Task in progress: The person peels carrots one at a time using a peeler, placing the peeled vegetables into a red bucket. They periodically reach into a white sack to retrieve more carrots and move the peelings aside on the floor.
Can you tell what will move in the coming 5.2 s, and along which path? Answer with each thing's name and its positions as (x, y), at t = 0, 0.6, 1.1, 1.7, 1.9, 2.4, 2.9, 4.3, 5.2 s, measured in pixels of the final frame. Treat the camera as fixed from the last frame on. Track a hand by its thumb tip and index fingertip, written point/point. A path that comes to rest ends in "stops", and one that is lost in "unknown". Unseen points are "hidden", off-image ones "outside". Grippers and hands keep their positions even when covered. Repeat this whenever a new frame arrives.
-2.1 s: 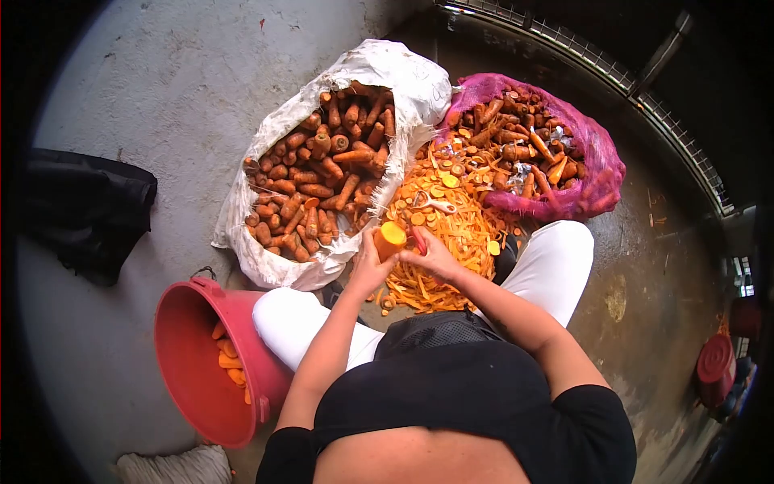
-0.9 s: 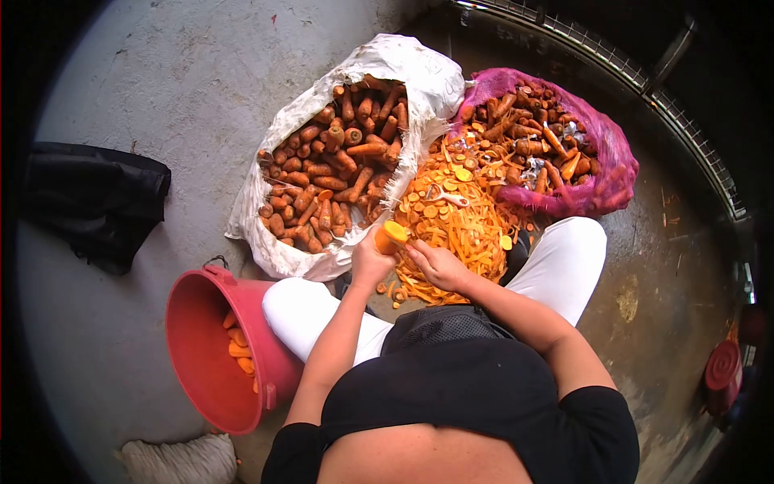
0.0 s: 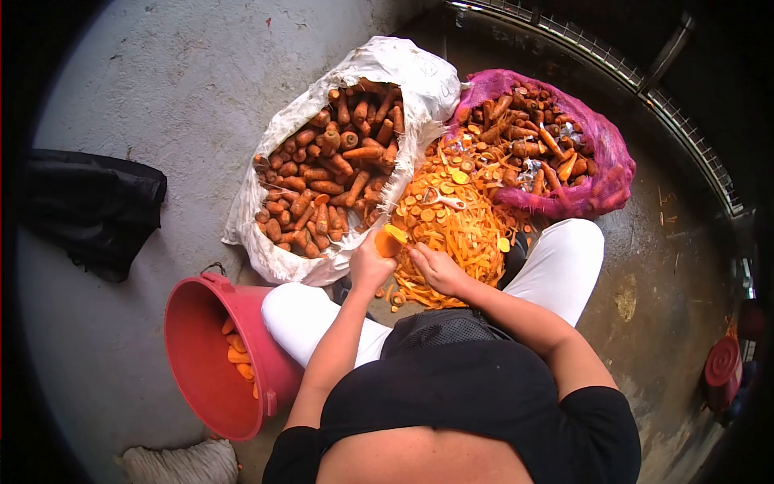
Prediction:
short peeled carrot: (389, 241) (398, 247) (383, 238) (388, 243) (388, 245) (389, 259) (394, 242) (394, 262) (398, 260)
red-handled knife: (409, 246) (418, 245) (414, 243) (409, 240) (424, 238) (457, 235) hidden (416, 265) (473, 216)
left hand: (394, 254)/(385, 237) (405, 258)/(395, 238) (393, 258)/(390, 235) (398, 259)/(391, 237) (397, 261)/(392, 238) (406, 259)/(400, 243) (398, 263)/(395, 241) (376, 297)/(407, 277) (388, 293)/(411, 270)
right hand: (413, 253)/(415, 257) (413, 251)/(415, 254) (427, 231)/(425, 237) (418, 241)/(424, 243) (439, 220)/(444, 227) (463, 208)/(443, 222) (441, 217)/(441, 225) (429, 269)/(435, 260) (461, 193)/(460, 212)

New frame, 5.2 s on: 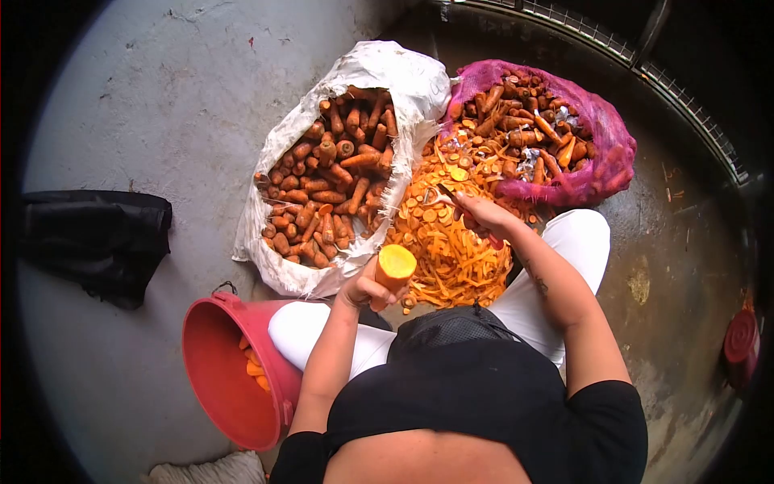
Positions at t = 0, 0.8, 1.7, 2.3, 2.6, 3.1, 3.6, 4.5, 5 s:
short peeled carrot: (394, 267) (362, 241) hidden hidden hidden hidden hidden hidden hidden
large long carrot: hidden hidden hidden hidden (333, 276) (333, 276) (331, 271) (388, 231) (365, 223)
red-handled knife: (469, 214) (439, 230) (433, 228) (422, 252) (434, 249) (442, 252) (446, 254) (427, 205) (397, 190)
left hand: (386, 301)/(408, 276) (383, 242)/(360, 240) (201, 286)/(206, 278) (297, 211)/(300, 214) (339, 274)/(335, 270) (326, 266)/(320, 266) (336, 268)/(329, 260) (379, 243)/(362, 205) (370, 219)/(361, 211)
right hand: (455, 193)/(456, 211) (429, 241)/(440, 242) (422, 237)/(430, 238) (409, 252)/(420, 250) (417, 246)/(429, 244) (422, 244)/(435, 243) (426, 247)/(437, 246) (403, 192)/(407, 200) (383, 188)/(385, 185)

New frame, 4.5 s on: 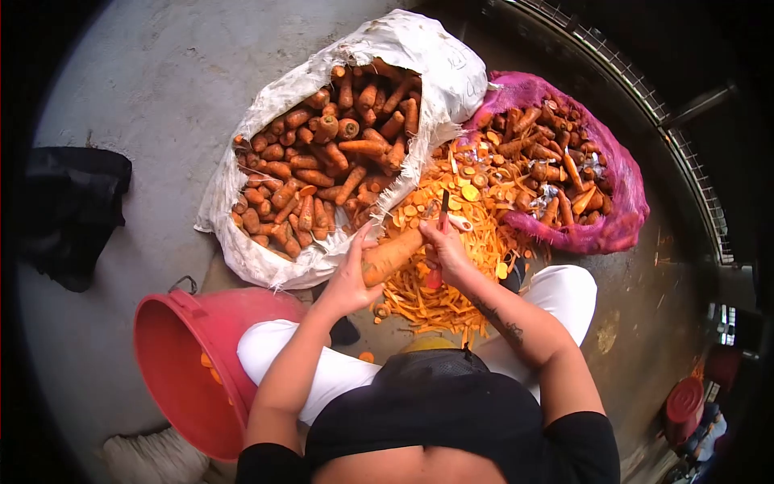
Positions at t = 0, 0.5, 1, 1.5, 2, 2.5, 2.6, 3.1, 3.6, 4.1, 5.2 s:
large long carrot: (389, 257) (364, 239) (354, 242) (355, 241) (359, 245) (351, 224) (351, 222) (353, 226) (370, 226) (371, 239) (407, 262)
red-handled knife: (440, 236) (417, 216) (409, 233) (408, 234) (411, 239) (440, 240) (439, 240) (446, 244) stops
white Y-shaped peeler: (455, 219) (455, 219) (455, 219) (455, 219) (455, 219) (455, 219) (455, 219) (447, 215) (453, 197) (457, 182) (428, 253)
left hand: (384, 282)/(372, 230) (377, 247)/(365, 231) (359, 243)/(357, 231) (358, 243)/(356, 231) (368, 245)/(364, 230) (358, 203)/(343, 191) (343, 183)/(343, 189) (329, 193)/(351, 204) (344, 196)/(363, 206) (344, 216)/(371, 222) (399, 234)/(421, 239)
right hand: (423, 222)/(423, 230) (408, 221)/(407, 212) (404, 237)/(404, 246) (402, 235)/(404, 247) (408, 244)/(413, 250) (433, 245)/(445, 244) (433, 243)/(446, 240) (429, 233)/(452, 216) (449, 213)/(454, 205) (455, 189)/(453, 206) (424, 229)/(449, 245)

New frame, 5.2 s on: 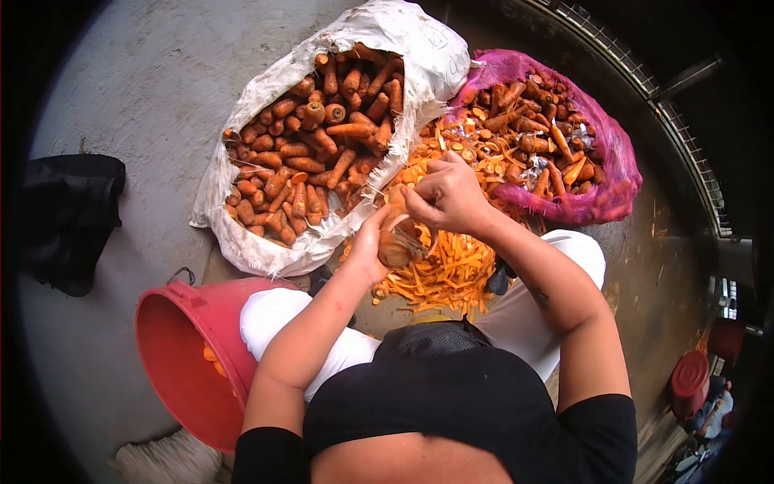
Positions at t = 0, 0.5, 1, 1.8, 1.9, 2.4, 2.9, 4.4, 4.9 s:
large long carrot: (398, 234) (402, 250) (401, 257) (400, 252) (388, 238) (395, 233) (391, 249) (390, 253) (396, 259)
white Y-shaped peeler: (416, 221) (413, 242) (411, 253) (458, 159) (451, 163) (411, 240) (404, 250) (401, 252) (425, 184)
left hand: (386, 204)/(409, 208) (398, 207)/(423, 220) (389, 214)/(414, 223) (384, 230)/(415, 243) (374, 219)/(404, 228) (383, 205)/(409, 212) (382, 211)/(410, 220) (380, 209)/(405, 217) (382, 234)/(413, 244)
right hand: (408, 193)/(434, 207) (406, 212)/(428, 221) (398, 218)/(420, 226) (455, 147)/(469, 163) (452, 140)/(466, 157) (401, 207)/(427, 218) (400, 204)/(421, 215) (391, 210)/(411, 219) (426, 153)/(439, 169)

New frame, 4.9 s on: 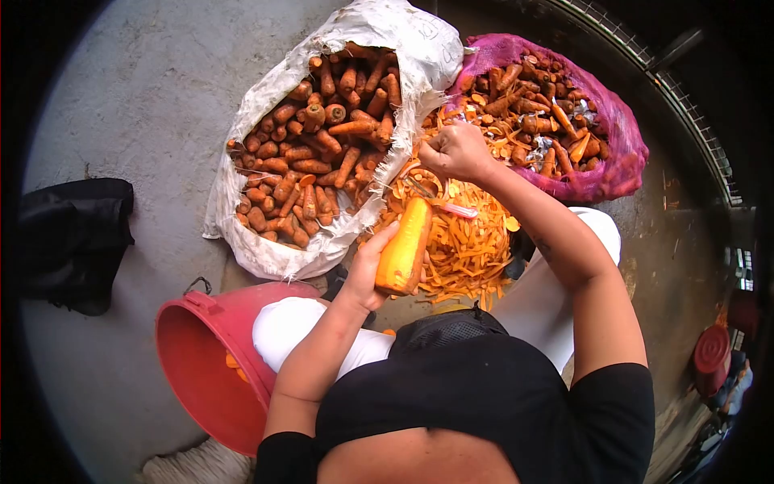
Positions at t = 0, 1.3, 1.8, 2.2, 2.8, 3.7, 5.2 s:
large long carrot: (405, 248) (408, 239) (389, 226) (400, 229) (399, 230) (396, 233) (409, 232)
white Y-shaped peeler: (428, 172) (421, 199) (415, 198) (410, 236) (453, 135) (410, 245) (457, 141)
left hand: (389, 224)/(421, 232) (386, 218)/(412, 221) (374, 205)/(401, 208) (386, 204)/(411, 209) (380, 218)/(413, 220) (386, 211)/(411, 213) (389, 220)/(419, 225)
right hand: (425, 141)/(440, 156) (418, 163)/(435, 176) (411, 161)/(425, 176) (399, 202)/(427, 212) (457, 113)/(464, 132) (402, 194)/(425, 205) (453, 116)/(467, 136)

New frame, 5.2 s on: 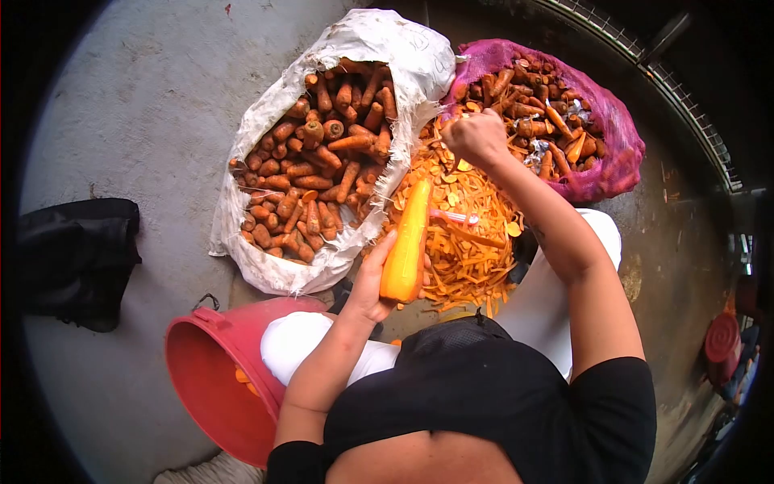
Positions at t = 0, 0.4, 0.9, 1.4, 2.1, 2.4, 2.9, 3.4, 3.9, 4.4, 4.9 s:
large long carrot: (408, 243) (392, 234) (397, 247) (397, 241) (400, 254) (400, 253) (392, 240) (396, 246) stops
white Y-shaped peeler: (451, 151) (408, 224) (408, 255) (448, 137) (407, 256) (414, 221) (413, 178) (408, 258) (440, 154) (404, 263) (442, 156)
left hand: (387, 233)/(417, 236) (373, 219)/(399, 220) (381, 217)/(407, 216) (375, 229)/(410, 233) (383, 220)/(412, 223) (385, 225)/(412, 231) (375, 226)/(403, 228) (382, 223)/(405, 222) (380, 233)/(413, 231) (383, 227)/(407, 224) (381, 231)/(412, 235)
right hand: (446, 126)/(461, 146) (400, 183)/(420, 196) (393, 219)/(418, 225) (452, 112)/(459, 128) (394, 220)/(420, 225) (407, 178)/(423, 190) (418, 148)/(427, 168) (395, 223)/(419, 229) (441, 124)/(453, 139) (393, 229)/(419, 234) (440, 132)/(453, 150)

